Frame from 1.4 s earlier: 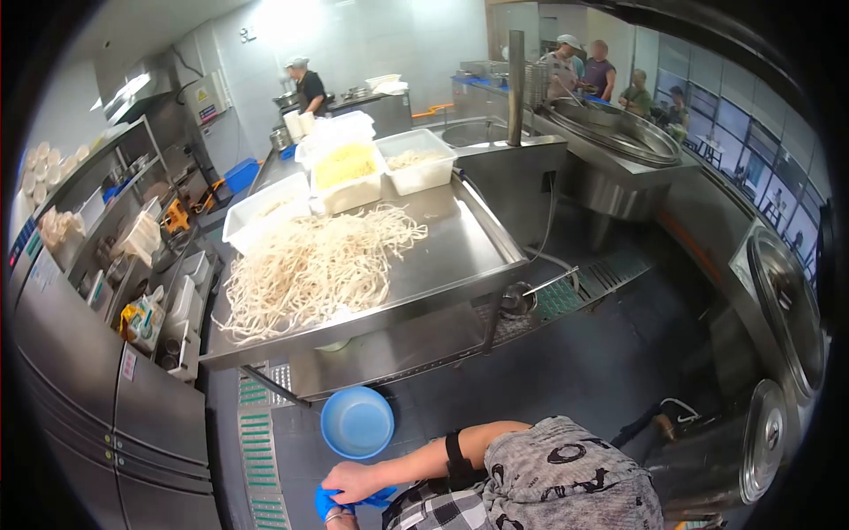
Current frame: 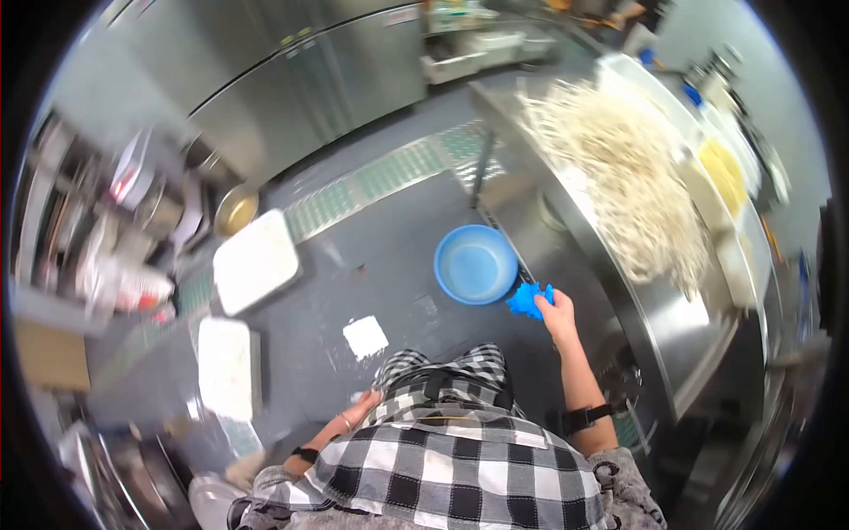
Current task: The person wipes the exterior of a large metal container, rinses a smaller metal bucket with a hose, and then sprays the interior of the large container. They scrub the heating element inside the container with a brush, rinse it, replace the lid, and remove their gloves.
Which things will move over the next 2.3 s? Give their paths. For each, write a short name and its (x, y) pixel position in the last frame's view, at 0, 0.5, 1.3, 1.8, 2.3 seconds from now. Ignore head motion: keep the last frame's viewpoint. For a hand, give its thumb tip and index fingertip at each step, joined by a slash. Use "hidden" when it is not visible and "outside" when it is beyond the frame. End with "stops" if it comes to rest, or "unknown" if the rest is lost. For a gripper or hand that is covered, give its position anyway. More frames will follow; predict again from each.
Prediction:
blue rubber gloves: (529, 301) (393, 301) (296, 252) (231, 290) (207, 403)
left hand: (376, 393)/(377, 394) (338, 404)/(342, 414) (298, 339)/(293, 346) (244, 295)/(235, 294) (203, 402)/(204, 403)
right hand: (536, 298)/(535, 300) (398, 292)/(403, 295) (296, 240)/(301, 239) (218, 285)/(220, 284) unknown

